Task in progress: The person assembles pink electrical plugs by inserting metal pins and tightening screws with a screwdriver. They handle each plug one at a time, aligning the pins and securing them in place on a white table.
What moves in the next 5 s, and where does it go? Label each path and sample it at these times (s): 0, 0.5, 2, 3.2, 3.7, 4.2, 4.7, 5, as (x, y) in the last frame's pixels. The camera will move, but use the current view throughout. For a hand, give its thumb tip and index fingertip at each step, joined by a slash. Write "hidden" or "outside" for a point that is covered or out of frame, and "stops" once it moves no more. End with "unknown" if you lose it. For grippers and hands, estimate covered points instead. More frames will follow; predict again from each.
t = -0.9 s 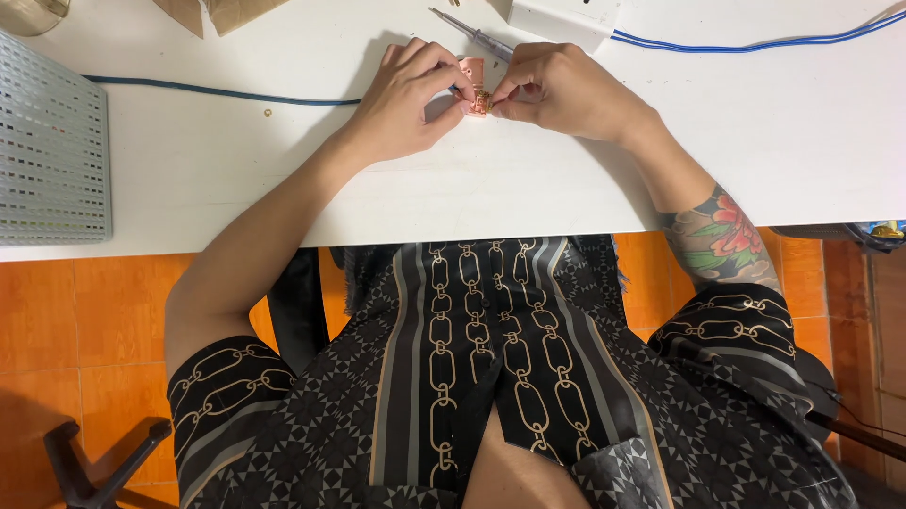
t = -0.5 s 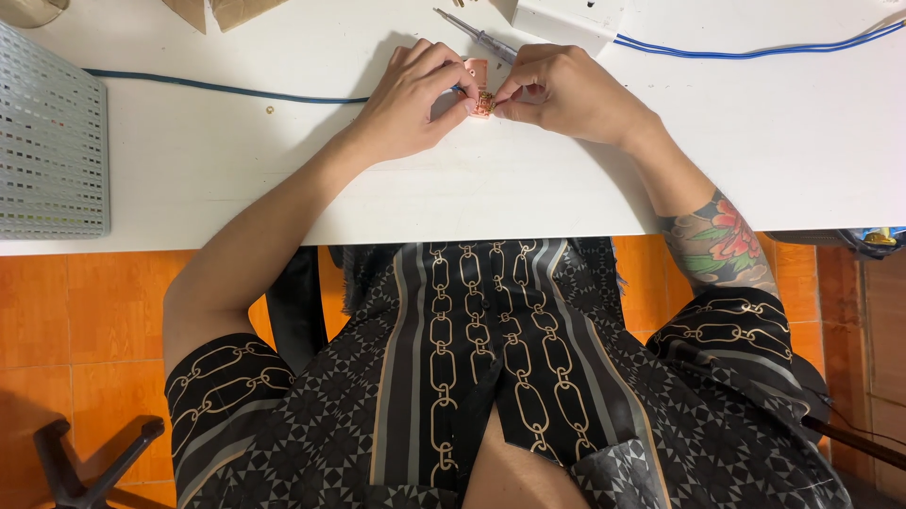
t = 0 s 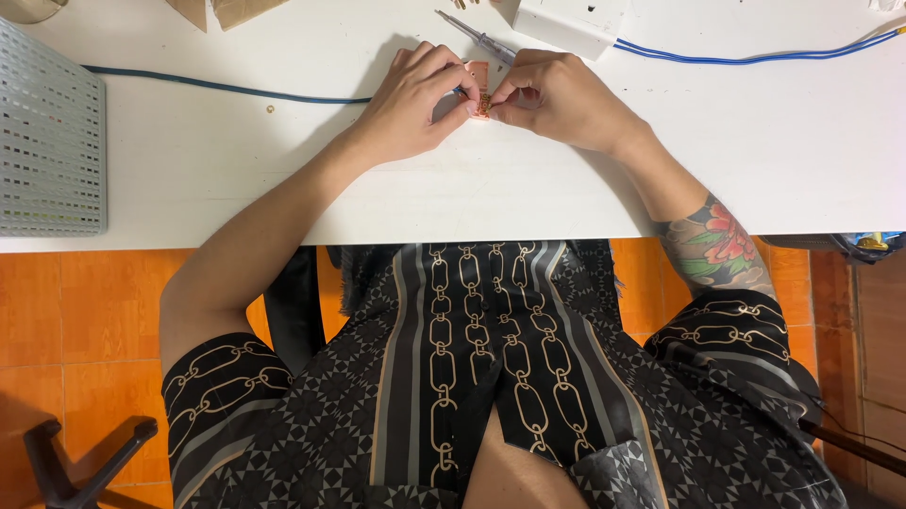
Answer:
clear-handled tester screwdriver: (483, 40) (483, 40) (483, 40) (483, 40) (491, 44) (536, 29) (521, 65) (520, 67)
left hand: (475, 103)/(470, 100) (468, 111)/(474, 103) (473, 112)/(473, 103) (468, 108)/(479, 112) stops
right hand: (491, 114)/(491, 111) (485, 115)/(483, 111) (491, 116)/(489, 111) (503, 119)/(495, 120) (523, 61)/(534, 57) outside (540, 52)/(522, 33) (542, 59)/(520, 39)

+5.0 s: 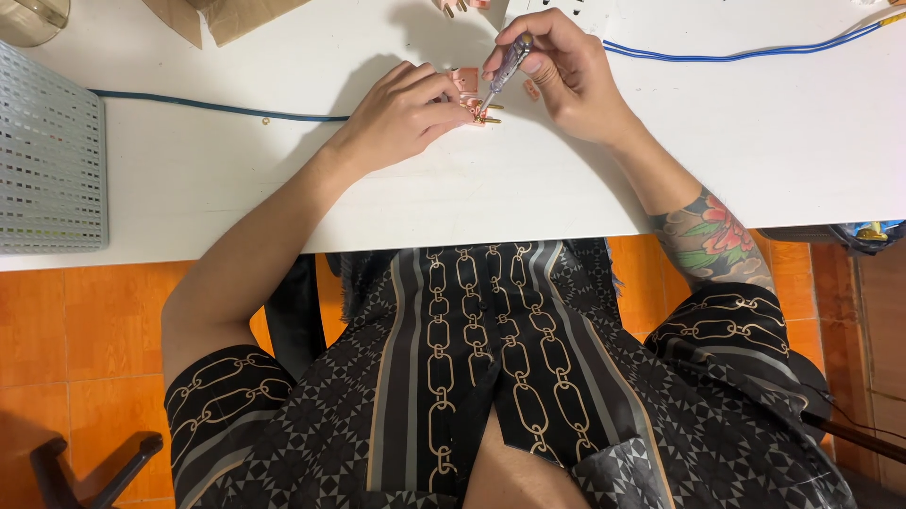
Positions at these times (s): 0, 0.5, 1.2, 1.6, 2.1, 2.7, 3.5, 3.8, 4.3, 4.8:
right hand: (526, 60)/(504, 42) (522, 67)/(501, 61) (522, 65)/(503, 61) (507, 70)/(503, 48) (505, 55)/(489, 21) (499, 66)/(489, 36) (487, 75)/(479, 45) (490, 70)/(485, 45) (495, 63)/(487, 39) (493, 66)/(478, 45)

